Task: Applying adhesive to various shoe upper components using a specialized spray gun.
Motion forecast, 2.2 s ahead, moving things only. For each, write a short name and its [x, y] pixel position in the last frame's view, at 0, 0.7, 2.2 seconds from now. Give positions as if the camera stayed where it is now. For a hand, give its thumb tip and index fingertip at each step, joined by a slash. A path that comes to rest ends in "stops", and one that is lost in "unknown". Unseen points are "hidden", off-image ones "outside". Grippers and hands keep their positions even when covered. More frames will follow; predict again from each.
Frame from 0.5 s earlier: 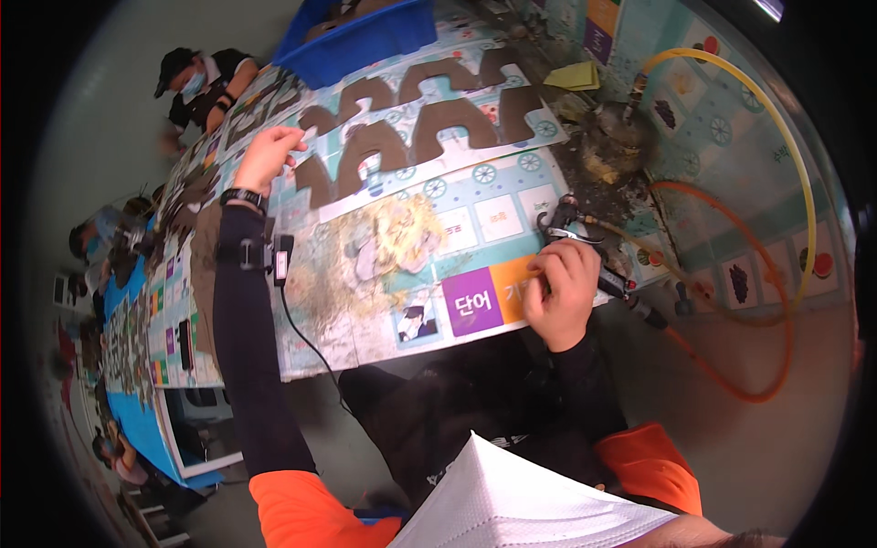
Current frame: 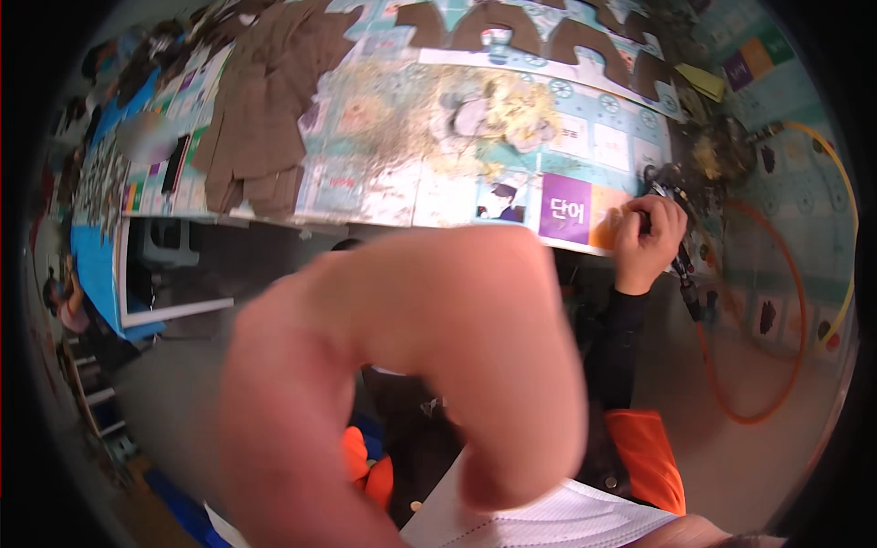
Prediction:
left hand: outside outside/[416, 475] outside/[508, 513]

